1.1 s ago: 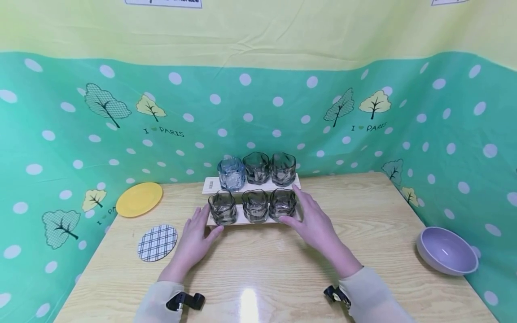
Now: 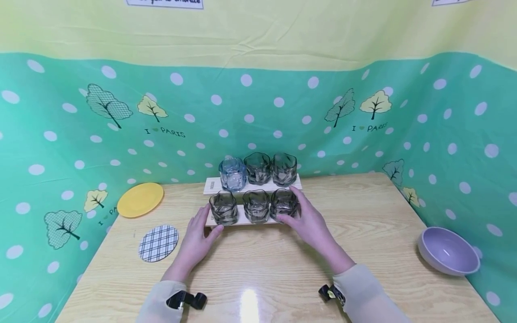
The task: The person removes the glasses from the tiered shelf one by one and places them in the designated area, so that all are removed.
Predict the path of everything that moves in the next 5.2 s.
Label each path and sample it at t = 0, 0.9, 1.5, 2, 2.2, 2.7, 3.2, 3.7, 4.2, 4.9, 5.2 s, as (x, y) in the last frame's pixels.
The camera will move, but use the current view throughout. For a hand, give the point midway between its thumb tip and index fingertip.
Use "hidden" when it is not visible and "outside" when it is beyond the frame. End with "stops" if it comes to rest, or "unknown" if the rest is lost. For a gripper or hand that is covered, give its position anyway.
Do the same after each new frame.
smoky gray glass: (284, 205) (284, 206) (290, 204) (307, 201) (315, 199) (336, 195) (342, 192) (336, 190) (326, 191) stops
right hand: (282, 201) (282, 204) (288, 202) (306, 200) (315, 197) (337, 191) (343, 186) (337, 185) (326, 187) stops

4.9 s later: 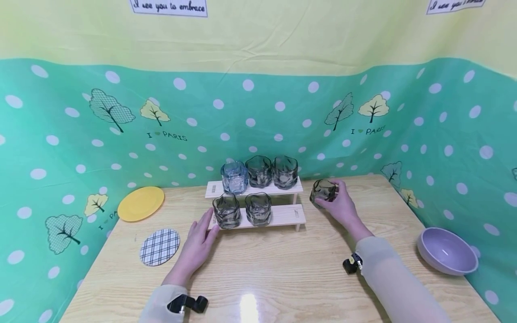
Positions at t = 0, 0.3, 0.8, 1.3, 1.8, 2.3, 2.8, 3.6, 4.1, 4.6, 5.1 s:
right hand: (323, 190) (323, 190) (327, 187) (324, 191) (298, 198) (273, 203) (260, 207) (255, 206) (255, 207) (254, 209) (263, 212)

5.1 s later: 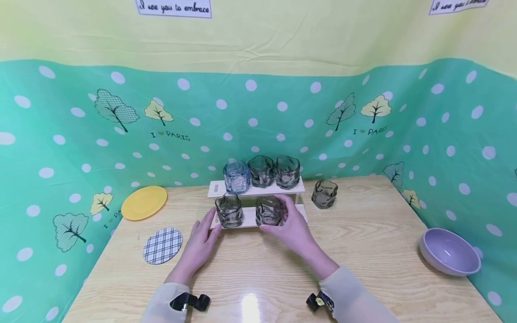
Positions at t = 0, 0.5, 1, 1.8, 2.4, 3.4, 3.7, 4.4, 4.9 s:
smoky gray glass: (269, 212) (295, 209) (321, 203) (353, 193) (355, 191) (351, 192) stops
right hand: (265, 212) (293, 208) (321, 201) (352, 188) (355, 186) (350, 189) (350, 189) (351, 188) (350, 180)

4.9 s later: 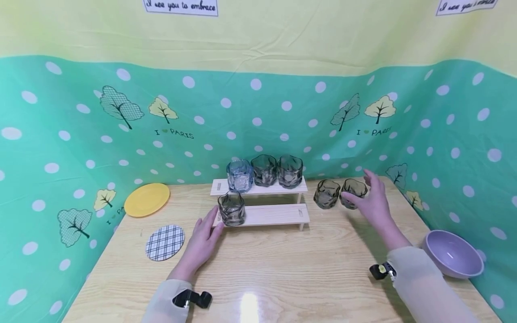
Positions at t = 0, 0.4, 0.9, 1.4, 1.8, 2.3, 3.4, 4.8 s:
smoky gray glass: (232, 209) (232, 209) (232, 209) (232, 209) (232, 209) (232, 209) (231, 209) (249, 212)
right hand: (353, 180) (339, 181) (309, 189) (272, 199) (252, 203) (241, 207) (232, 207) (249, 211)

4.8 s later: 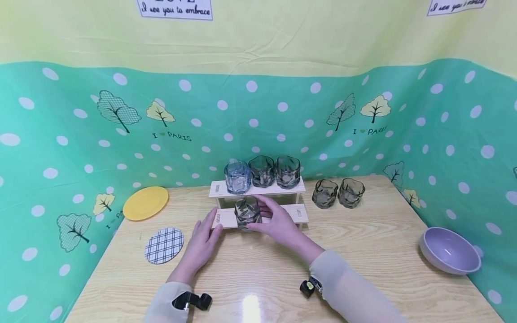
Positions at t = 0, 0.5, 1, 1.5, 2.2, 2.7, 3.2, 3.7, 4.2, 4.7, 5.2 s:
smoky gray glass: (248, 213) (269, 210) (300, 203) (327, 193) (364, 185) (379, 180) (383, 179) (378, 187) (376, 190) (376, 193) (376, 194)
right hand: (247, 211) (271, 209) (303, 200) (335, 190) (372, 182) (388, 176) (389, 177) (385, 184) (382, 191) (380, 193) (384, 192)

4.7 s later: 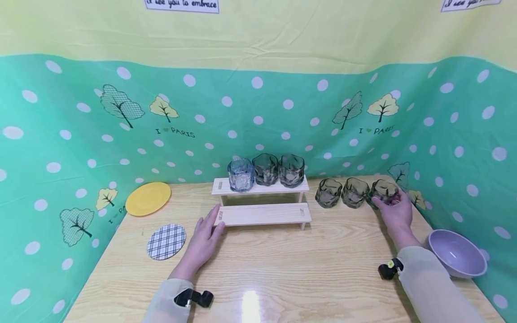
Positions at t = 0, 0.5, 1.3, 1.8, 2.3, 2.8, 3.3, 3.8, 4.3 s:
right hand: (385, 194) (390, 193) (361, 172) (327, 165) (301, 165) (293, 166) stops

